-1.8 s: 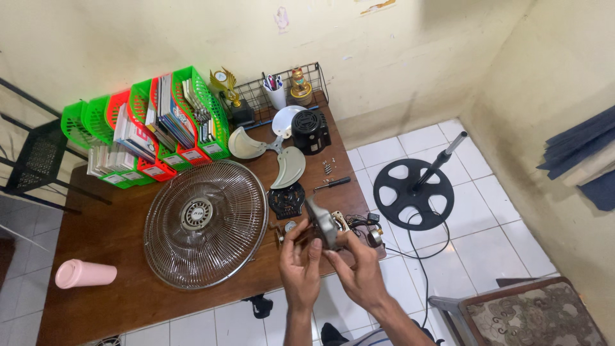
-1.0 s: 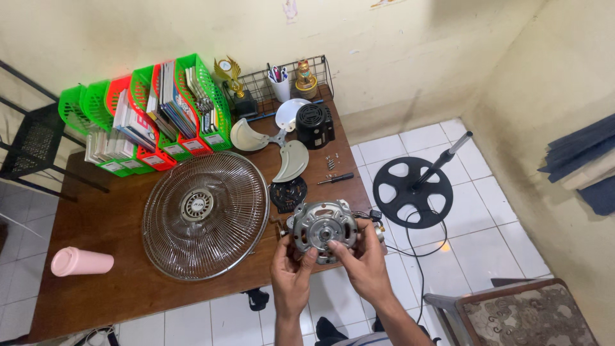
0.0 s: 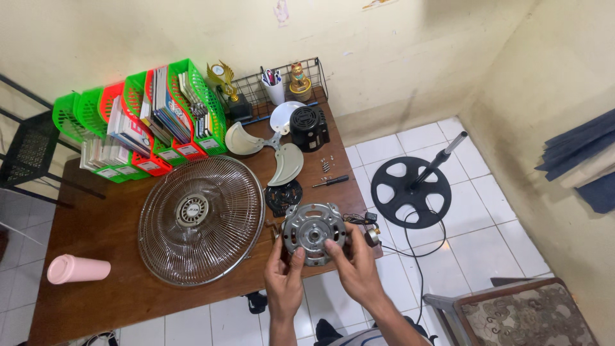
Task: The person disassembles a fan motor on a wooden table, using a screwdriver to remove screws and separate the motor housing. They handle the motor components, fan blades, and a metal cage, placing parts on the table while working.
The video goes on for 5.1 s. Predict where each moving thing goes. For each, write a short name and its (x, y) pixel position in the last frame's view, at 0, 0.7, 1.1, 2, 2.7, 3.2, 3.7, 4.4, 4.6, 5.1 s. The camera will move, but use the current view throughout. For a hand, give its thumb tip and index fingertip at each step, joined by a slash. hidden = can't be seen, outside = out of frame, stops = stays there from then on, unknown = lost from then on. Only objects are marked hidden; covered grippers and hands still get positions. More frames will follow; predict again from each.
silver motor end cover: (314, 235) (335, 239) (335, 245) (312, 242) (301, 241) (297, 237) (292, 243) (253, 267) (257, 266) (266, 264)
left hand: (301, 248)/(295, 228) (321, 254)/(311, 229) (316, 254)/(311, 231) (298, 252)/(298, 232) (269, 252)/(262, 228) (290, 260)/(279, 239) (270, 275)/(265, 246) (247, 288)/(240, 274) (249, 283)/(244, 270) (257, 277)/(255, 269)
right hand: (329, 241)/(331, 228) (343, 220)/(348, 210) (351, 226)/(343, 215) (319, 231)/(326, 232) (332, 236)/(320, 227) (327, 243)/(318, 242) (305, 276)/(307, 268) (278, 285)/(284, 264) (274, 275)/(281, 261) (281, 271)/(287, 265)

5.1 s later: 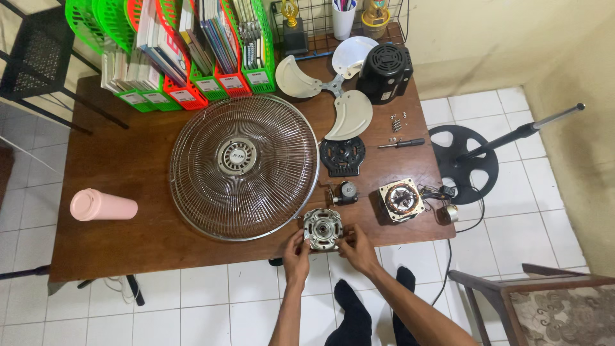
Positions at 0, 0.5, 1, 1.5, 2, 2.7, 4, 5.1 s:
left hand: (308, 241)/(303, 231) (305, 236)/(299, 228) (308, 244)/(297, 233) (328, 246)/(318, 228) (391, 232)/(377, 207) (411, 211)/(385, 185) (394, 215)/(384, 183) (377, 202)/(371, 192)
right hand: (338, 240)/(342, 233) (335, 237)/(338, 229) (343, 242)/(347, 223) (388, 250)/(389, 229) (434, 235)/(433, 219) (404, 199)/(397, 189) (403, 201)/(405, 191) (387, 185)/(398, 195)

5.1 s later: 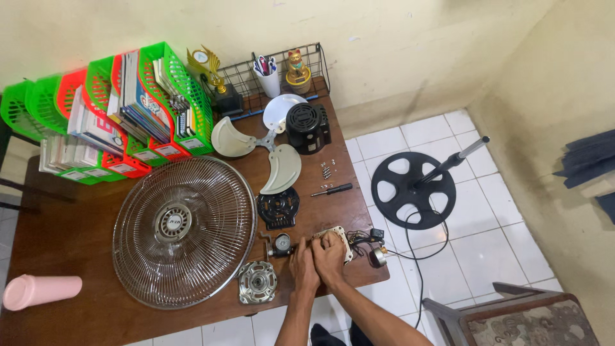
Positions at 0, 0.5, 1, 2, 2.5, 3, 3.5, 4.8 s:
left hand: (317, 252)/(311, 242) (311, 256)/(313, 237) (317, 256)/(313, 239) (311, 267)/(316, 237) (314, 258)/(316, 237) (318, 267)/(317, 237) (311, 265)/(317, 235) (321, 260)/(315, 240)
right hand: (317, 238)/(327, 248) (316, 243)/(328, 249) (318, 240)/(328, 253) (319, 248)/(332, 252) (322, 243)/(332, 252) (321, 251)/(333, 250) (320, 253)/(334, 253) (320, 246)/(331, 258)

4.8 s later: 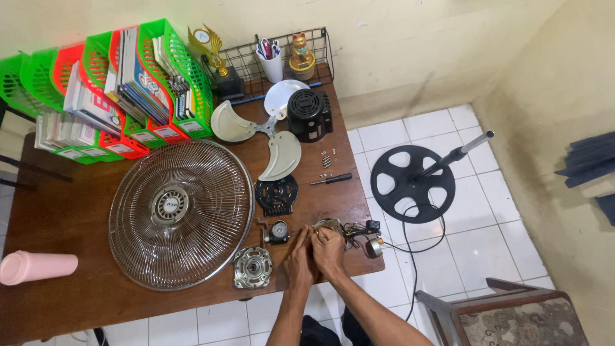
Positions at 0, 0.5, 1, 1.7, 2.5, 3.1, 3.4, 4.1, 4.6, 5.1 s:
motor rotor with shaft: hidden (347, 246) (349, 264) (269, 314) (275, 332) (306, 305) (305, 309) (301, 320) (308, 314) (293, 305)
left hand: (315, 246)/(310, 226) (336, 252)/(309, 224) (353, 296)/(331, 242) (292, 336)/(256, 282) outside/(252, 305) (270, 326)/(275, 307) (258, 307)/(266, 298) (287, 296)/(295, 280) (282, 313)/(279, 287) (288, 315)/(283, 289)
right hand: (315, 233)/(326, 244) (355, 239)/(373, 251) (376, 251)/(397, 266) (307, 313)/(308, 288) (298, 326)/(293, 299) (332, 296)/(313, 297) (321, 300)/(301, 283) (306, 343)/(305, 291) (312, 319)/(306, 296) (298, 315)/(297, 295)

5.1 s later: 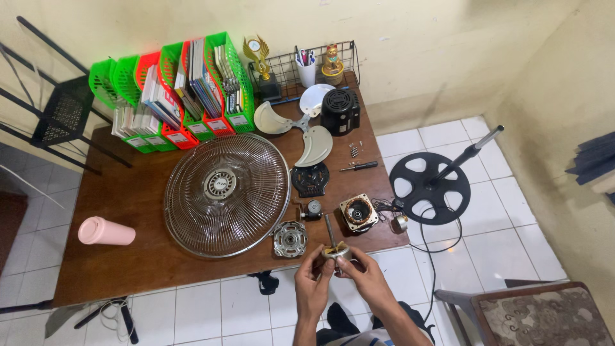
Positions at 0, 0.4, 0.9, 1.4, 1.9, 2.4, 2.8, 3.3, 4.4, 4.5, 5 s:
motor rotor with shaft: (335, 253) (328, 252) (322, 245) (319, 245) (319, 245) (320, 245) (319, 245) (314, 246) stops
small round metal component with wires: (400, 223) (400, 223) (400, 223) (400, 223) (400, 223) (400, 223) (400, 223) (400, 223) (402, 224) (404, 223) (395, 196)
left hand: (331, 262)/(324, 247) (323, 259)/(315, 250) (318, 246)/(312, 237) (313, 247)/(310, 237) (316, 248)/(311, 240) (315, 250)/(312, 240) (317, 254)/(311, 241) (298, 260)/(293, 247) (384, 229)/(362, 195) (385, 228)/(361, 196) (376, 233)/(364, 203)
right hand: (340, 259)/(337, 250) (327, 260)/(332, 247) (322, 250)/(326, 235) (320, 251)/(326, 233) (318, 250)/(327, 240) (318, 249)/(325, 235) (321, 254)/(330, 235) (357, 262)/(361, 245) (398, 232)/(404, 214) (401, 230)/(405, 215) (397, 199)/(394, 189)

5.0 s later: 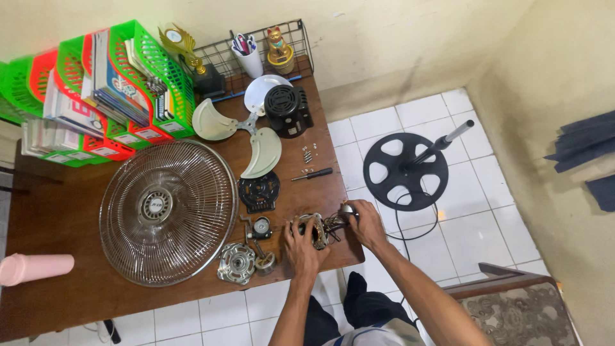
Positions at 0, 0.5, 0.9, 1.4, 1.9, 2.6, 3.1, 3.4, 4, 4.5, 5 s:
square stator with copper windings: (316, 232) (317, 234) (316, 244) (317, 250) (306, 252) (295, 251) (293, 251) (293, 252) (313, 235) (323, 219) (321, 220)
gray metal motor housing half: (304, 229) (302, 232) (300, 243) (301, 248) (302, 257) (290, 251) (292, 250) (293, 250) (303, 248) (305, 249) (296, 242)
small round metal component with wires: (348, 210) (347, 225) (346, 240) (353, 238) (348, 238) (340, 238) (340, 238) (340, 238) hidden hidden hidden
left hand: (328, 251)/(314, 218) (327, 253)/(314, 221) (327, 264)/(311, 232) (328, 268)/(313, 234) (299, 264)/(281, 248) (287, 263)/(287, 253) (288, 260)/(291, 261) (288, 262)/(291, 262) (289, 262)/(291, 261) (298, 256)/(287, 249) (341, 241)/(301, 202)
right hand: (350, 215)/(347, 202) (346, 231)/(344, 219) (345, 246)/(343, 233) (353, 254)/(350, 229) (325, 277)/(320, 237) (298, 275)/(290, 228) (297, 274)/(291, 232) (297, 274)/(290, 232) (311, 261)/(315, 216) (323, 244)/(321, 204) (331, 230)/(311, 206)

